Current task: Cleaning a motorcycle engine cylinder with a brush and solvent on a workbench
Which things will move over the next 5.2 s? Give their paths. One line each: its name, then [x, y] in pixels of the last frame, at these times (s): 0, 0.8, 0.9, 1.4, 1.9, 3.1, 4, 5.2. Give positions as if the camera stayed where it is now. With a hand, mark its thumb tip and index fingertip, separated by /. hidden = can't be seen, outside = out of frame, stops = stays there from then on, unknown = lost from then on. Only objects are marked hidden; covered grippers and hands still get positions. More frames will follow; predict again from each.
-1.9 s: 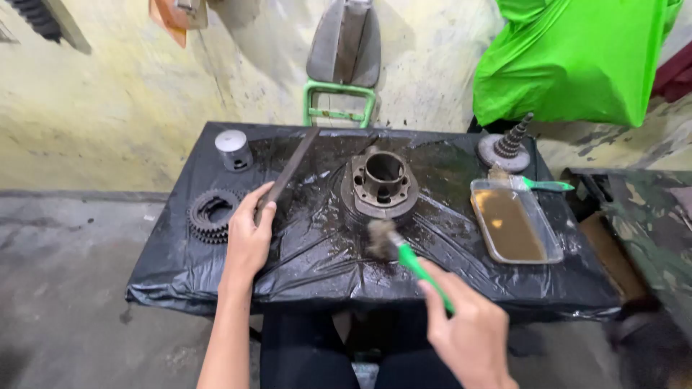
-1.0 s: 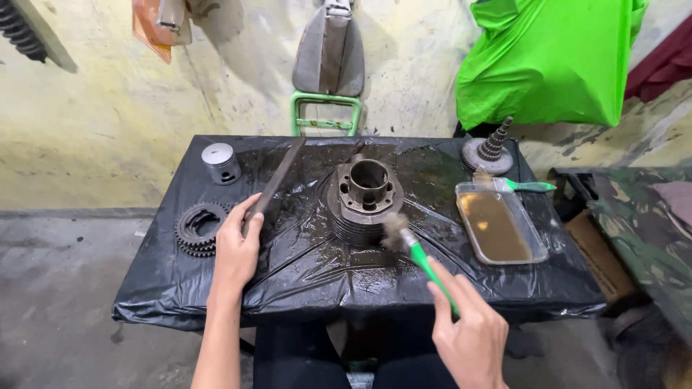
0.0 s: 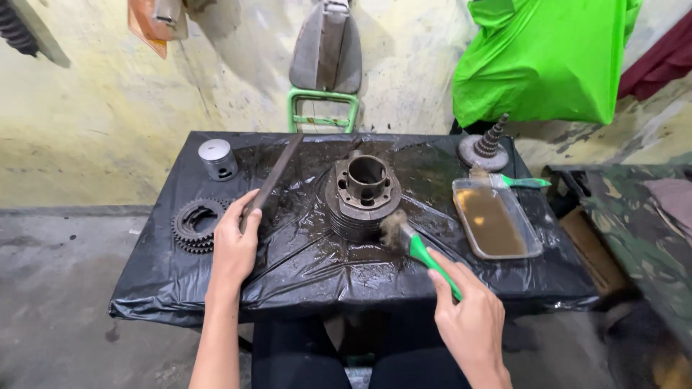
green-handled brush with frayed bristles: [419, 250] [400, 170] [402, 169] [434, 236] [414, 175] [425, 193] [428, 230] [358, 225]
right hand: [435, 274]/[429, 250] [418, 179]/[411, 170] [422, 179]/[413, 171] [477, 263]/[446, 234] [441, 192]/[420, 178] [456, 222]/[435, 206] [467, 274]/[443, 228] [396, 261]/[368, 223]

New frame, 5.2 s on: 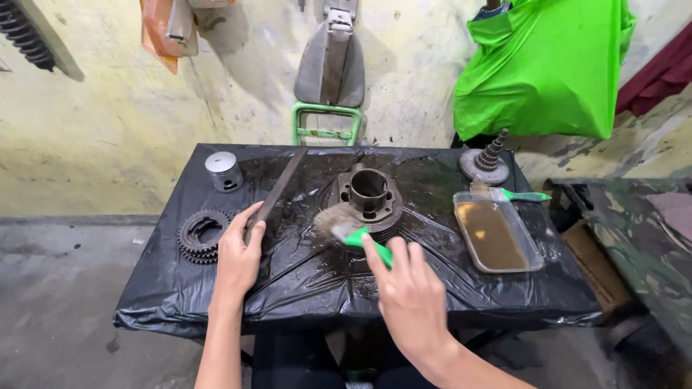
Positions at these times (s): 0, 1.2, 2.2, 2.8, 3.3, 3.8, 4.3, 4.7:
green-handled brush with frayed bristles: [359, 238] [429, 203] [405, 249] [389, 250] [332, 218] [320, 205] [320, 221] [320, 196]
right hand: [396, 274]/[368, 236] [465, 236]/[441, 206] [444, 301]/[414, 246] [433, 299]/[398, 247] [361, 250]/[343, 215] [314, 232]/[319, 206] [317, 247]/[321, 219] [315, 218]/[321, 194]

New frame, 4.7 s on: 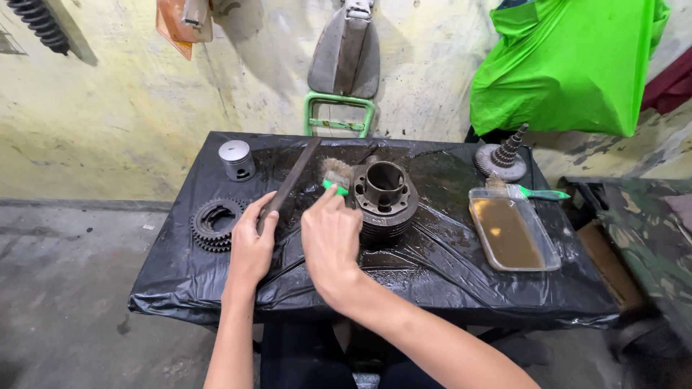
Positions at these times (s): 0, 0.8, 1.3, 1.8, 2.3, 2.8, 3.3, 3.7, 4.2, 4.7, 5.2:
green-handled brush with frayed bristles: [335, 188] [338, 180] [338, 193] [377, 258] [444, 231] [450, 169] [445, 195] [417, 145] [413, 138] [420, 141] [429, 151]
right hand: [329, 210]/[336, 186] [332, 206]/[338, 183] [335, 236]/[343, 197] [390, 286]/[393, 270] [471, 233]/[464, 225] [468, 163]/[462, 157] [460, 206]/[460, 189] [434, 129]/[432, 128] [416, 109]/[416, 111] [426, 107]/[428, 110] [446, 109]/[447, 112]

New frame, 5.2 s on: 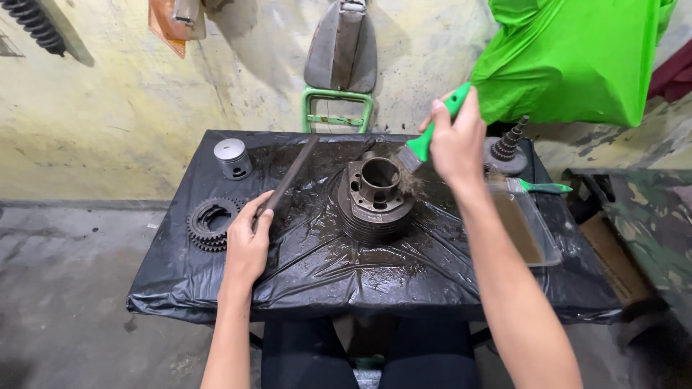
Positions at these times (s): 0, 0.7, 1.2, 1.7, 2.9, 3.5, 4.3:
green-handled brush with frayed bristles: [423, 145] [431, 142] [396, 156] [392, 137] [364, 198] [385, 199] [377, 191]
right hand: [439, 102]/[441, 104] [476, 117]/[478, 117] [407, 117]/[408, 120] [403, 92]/[404, 95] [370, 197]/[373, 197] [399, 195]/[404, 193] [396, 185]/[403, 186]

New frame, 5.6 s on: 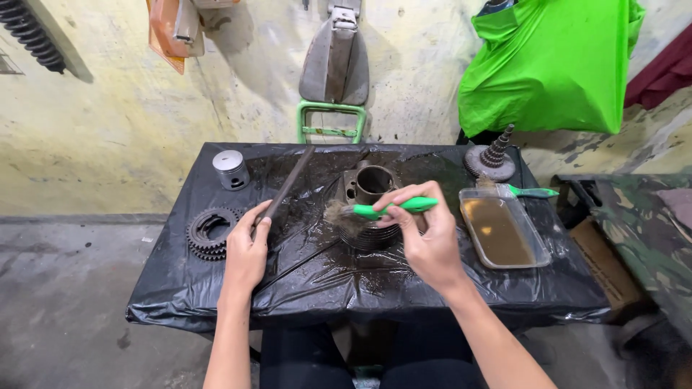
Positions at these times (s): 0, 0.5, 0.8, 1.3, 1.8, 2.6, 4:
green-handled brush with frayed bristles: [369, 212] [415, 208] [364, 212] [431, 209] [364, 210] [358, 199] [386, 216]
right hand: [392, 204]/[394, 202] [445, 198]/[449, 198] [386, 202]/[388, 201] [458, 194]/[462, 192] [384, 207]/[387, 203] [375, 204]/[380, 203] [407, 215]/[411, 217]

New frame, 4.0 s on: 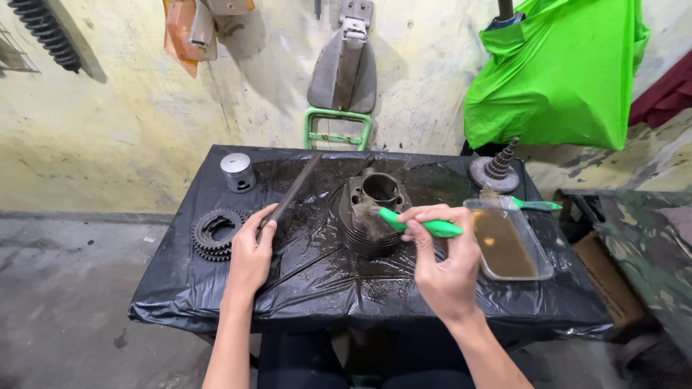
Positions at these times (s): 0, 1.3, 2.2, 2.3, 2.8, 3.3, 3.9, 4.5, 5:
green-handled brush with frayed bristles: [394, 219] [381, 212] [376, 214] [395, 220] [366, 211] [358, 215] [427, 218] [432, 221] [378, 229]
right hand: [414, 219]/[418, 221] [399, 211]/[403, 214] [399, 219]/[404, 219] [420, 223]/[429, 223] [385, 219]/[391, 219] [374, 218]/[379, 221] [454, 223]/[461, 224] [460, 225]/[465, 228] [404, 230]/[405, 231]

